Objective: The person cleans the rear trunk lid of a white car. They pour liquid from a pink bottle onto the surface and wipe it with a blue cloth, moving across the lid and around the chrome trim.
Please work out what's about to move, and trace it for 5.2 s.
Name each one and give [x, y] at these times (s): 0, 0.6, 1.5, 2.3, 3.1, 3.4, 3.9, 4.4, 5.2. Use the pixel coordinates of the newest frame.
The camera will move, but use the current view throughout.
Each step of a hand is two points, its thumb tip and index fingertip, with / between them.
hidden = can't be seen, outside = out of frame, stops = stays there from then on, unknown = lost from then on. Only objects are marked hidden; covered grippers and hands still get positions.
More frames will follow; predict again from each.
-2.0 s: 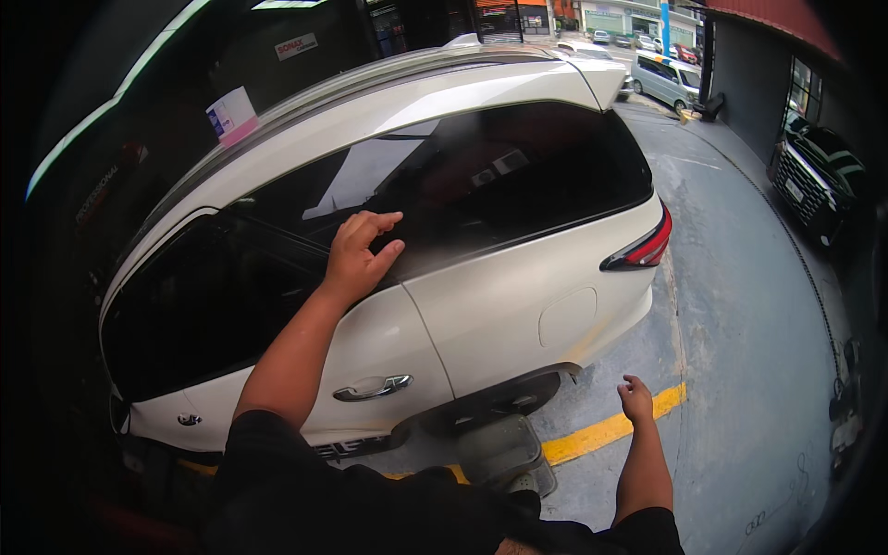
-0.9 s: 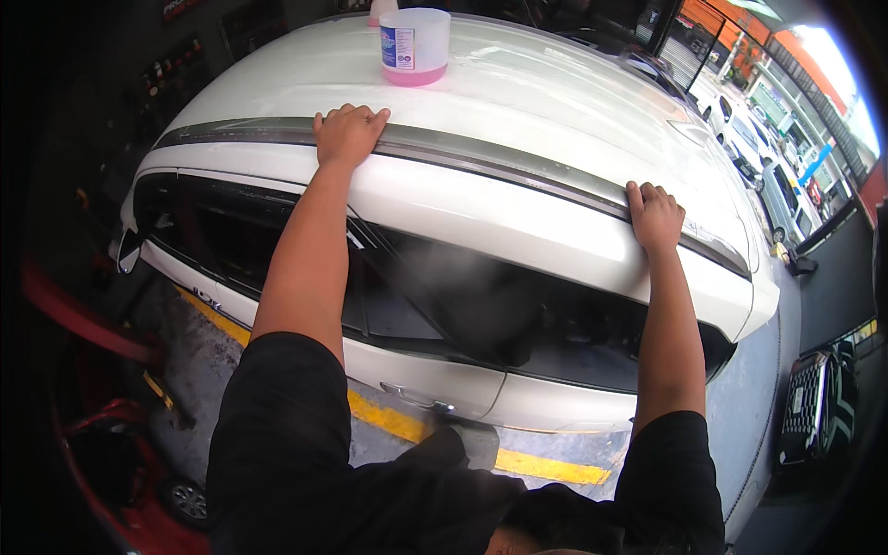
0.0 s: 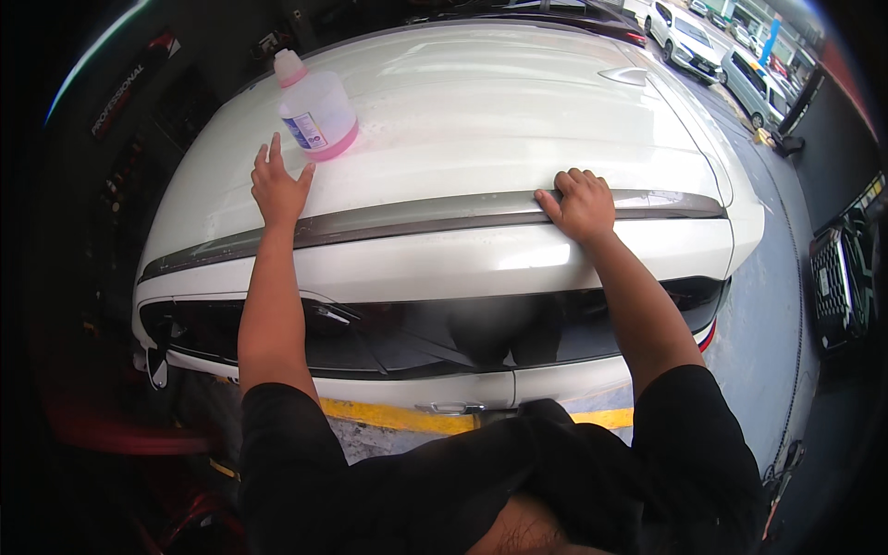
translucent plastic tub with blue label and pink liquid: [319, 117] [328, 119] [402, 119] [439, 107] [275, 151] [256, 156] [256, 151] [249, 162] [250, 161]
small blue clay pad: hidden hidden [417, 112] hidden [589, 119] [542, 79] [362, 102] [548, 102] [431, 86]
left hand: [309, 164]/[278, 135] [318, 121]/[321, 102] [373, 148]/[379, 149] [418, 156]/[432, 155] [279, 166]/[257, 138] [272, 175]/[235, 153] [260, 174]/[236, 149] [251, 175]/[229, 152] [275, 229]/[272, 235]
right hand: [540, 194]/[564, 195] [542, 193]/[561, 195] [465, 132]/[466, 116] [458, 160]/[450, 152] [586, 127]/[587, 113] [530, 82]/[539, 71] [364, 112]/[366, 98] [533, 115]/[556, 101] [415, 101]/[437, 79]

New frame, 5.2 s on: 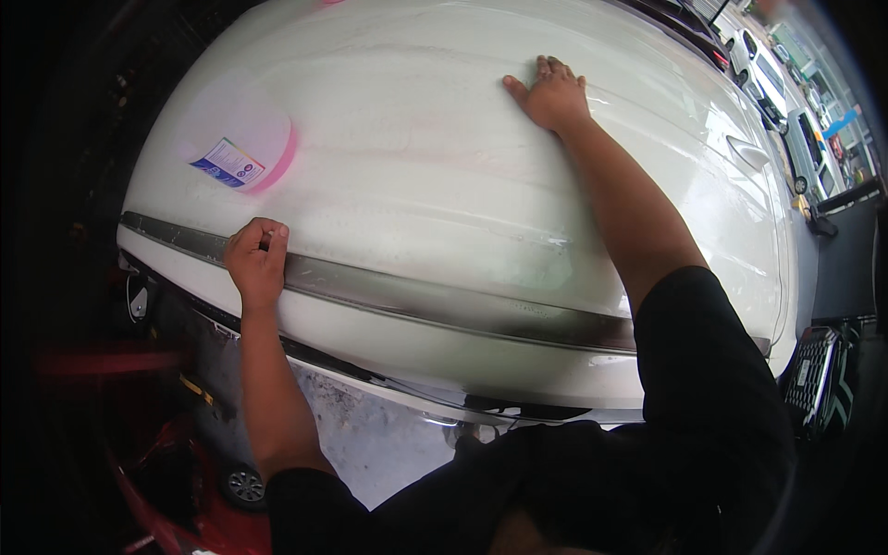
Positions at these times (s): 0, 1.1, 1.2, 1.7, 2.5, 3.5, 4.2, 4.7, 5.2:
left hand: [280, 226]/[275, 232] [261, 199]/[254, 216] [256, 202]/[250, 220] [234, 204]/[231, 219] [260, 232]/[257, 242] [247, 228]/[246, 241] [265, 230]/[262, 241] [280, 229]/[274, 238] [283, 217]/[276, 229]
right hand: [513, 80]/[549, 59] [391, 69]/[420, 36] [407, 74]/[432, 42] [711, 162]/[732, 165] [722, 172]/[739, 171] [671, 147]/[691, 134] [649, 139]/[668, 120] [648, 147]/[672, 125] [440, 89]/[457, 51]

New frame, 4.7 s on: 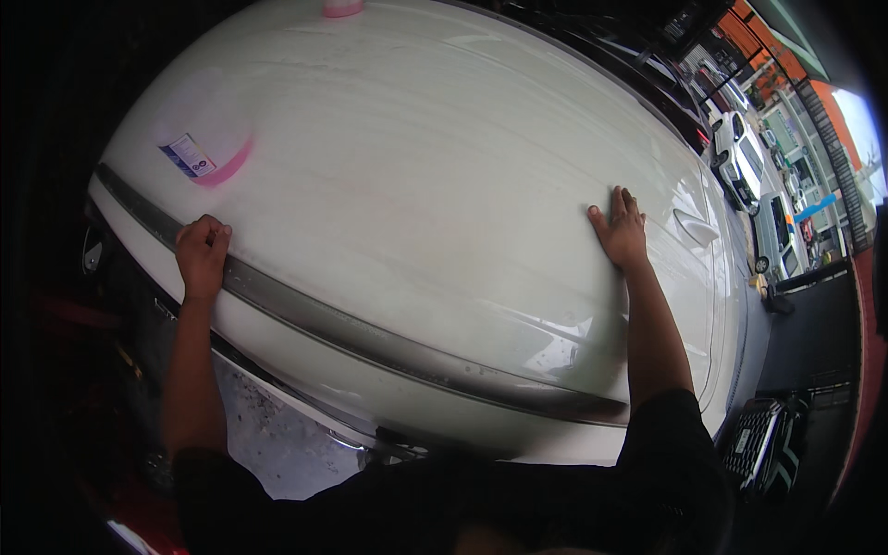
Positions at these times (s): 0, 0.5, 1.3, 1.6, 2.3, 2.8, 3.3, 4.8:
small blue clay pad: hidden hidden hidden hidden [483, 133] [496, 148] [443, 109] [322, 75]
left hand: [223, 230]/[216, 236] [226, 219]/[218, 229] [232, 220]/[221, 226] [239, 216]/[226, 219] [233, 213]/[221, 220] stops
right hand: [591, 211]/[622, 192] [395, 125]/[422, 90] [354, 110]/[383, 75] [368, 108]/[400, 75] [465, 121]/[473, 96] [473, 133]/[492, 121] [446, 114]/[450, 104] [331, 76]/[332, 72]

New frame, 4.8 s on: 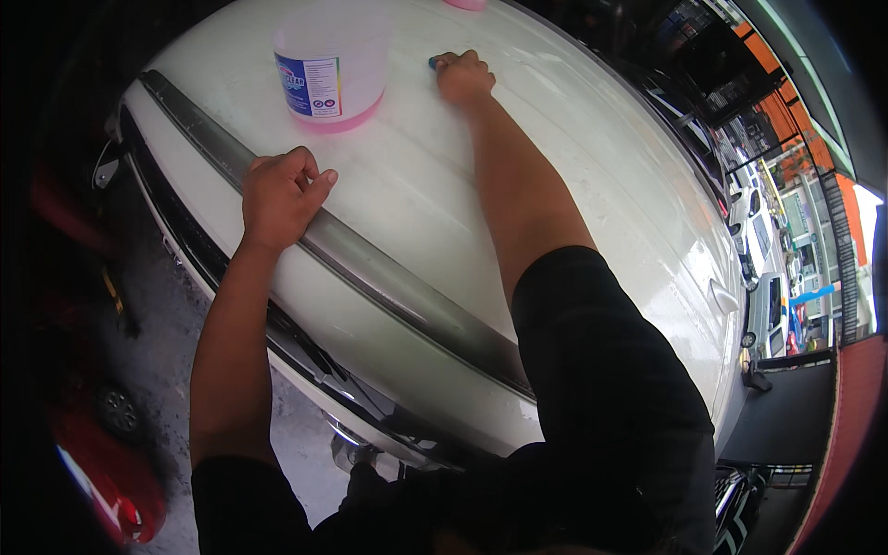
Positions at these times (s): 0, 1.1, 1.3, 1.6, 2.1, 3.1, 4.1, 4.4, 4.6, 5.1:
small blue clay pad: [434, 62] [479, 102] [627, 221] [515, 126] [641, 242] [684, 277] [671, 257] [699, 300] [704, 302] [711, 348]
left hand: [325, 174]/[305, 179] [300, 150]/[279, 161] [300, 152]/[279, 163] [289, 156]/[270, 168] [286, 151]/[267, 163] [286, 148]/[266, 162] [250, 127]/[238, 142] [279, 168]/[267, 182] [290, 168]/[278, 182] [328, 180]/[311, 189]
right hand: [446, 67]/[444, 62] [499, 111]/[492, 105] [627, 222]/[626, 223] [529, 136]/[525, 134] [643, 245]/[642, 245] [684, 273]/[690, 271] [676, 267]/[676, 264] [701, 305]/[700, 303] [701, 299]/[701, 300] [700, 345]/[707, 348]

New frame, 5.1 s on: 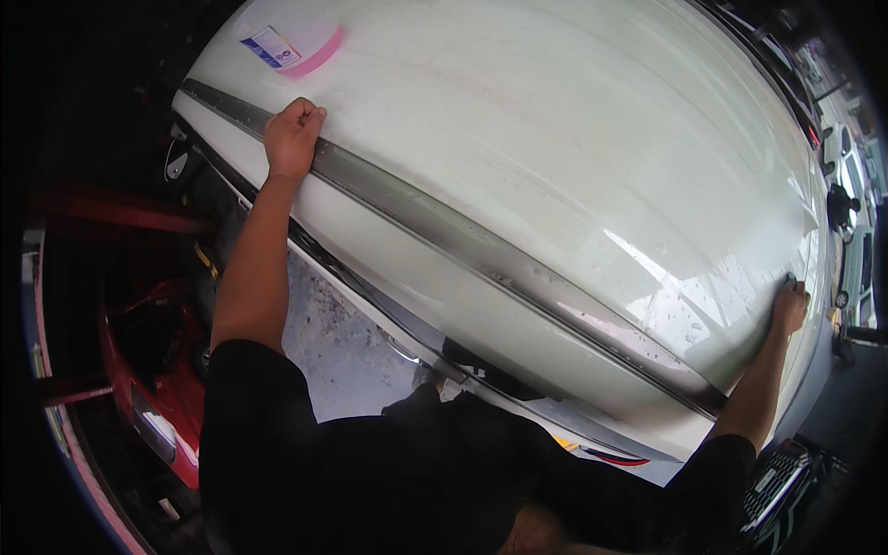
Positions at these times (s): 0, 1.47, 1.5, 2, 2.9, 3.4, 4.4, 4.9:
translucent plastic tub with blue label and pink liquid: [291, 33] [291, 33] [291, 33] [291, 33] [291, 33] [291, 33] [311, 0] [311, 12]
small blue clay pad: [790, 280] [386, 29] [383, 33] [433, 25] [502, 63] [537, 30] [511, 106] [389, 27]
left hand: [322, 111]/[313, 121] [336, 103]/[331, 105] [335, 103]/[329, 105] [334, 100]/[329, 102] [328, 101]/[328, 103] [332, 106]/[332, 101] [348, 39]/[350, 15] [418, 51]/[410, 26]
right hand: [777, 274]/[786, 281] [396, 16]/[403, 15] [393, 20]/[399, 18] [433, 27]/[443, 26] [512, 51]/[518, 52] [536, 33]/[543, 34] [523, 102]/[529, 108] [546, 79]/[557, 80]

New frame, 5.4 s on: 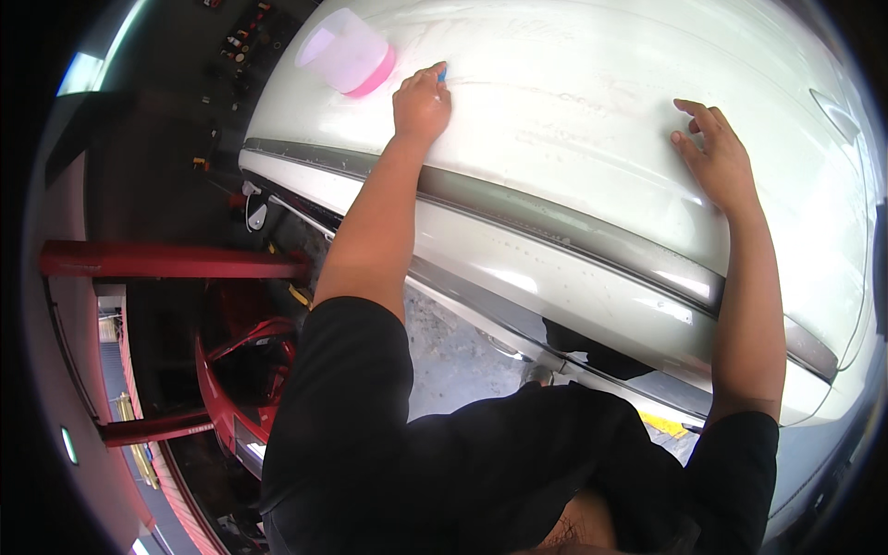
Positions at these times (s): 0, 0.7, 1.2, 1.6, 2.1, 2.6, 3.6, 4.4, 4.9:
small blue clay pad: [443, 75] [527, 90] [594, 110] [446, 101] [631, 132] [559, 100] [610, 128] [538, 100] [803, 240]
left hand: [460, 83]/[461, 63] [466, 87]/[470, 80] [592, 124]/[597, 114] [463, 104]/[465, 83] [630, 140]/[636, 107] [580, 114]/[570, 78] [631, 138]/[626, 95] [556, 110]/[560, 75] [796, 262]/[817, 230]
right hand: [675, 132]/[679, 104] [680, 137]/[683, 115] [682, 129]/[688, 107] [751, 261]/[769, 237] [768, 293]/[772, 304] [763, 285]/[771, 298] [756, 283]/[767, 297] [771, 291]/[777, 308] [820, 337]/[811, 328]

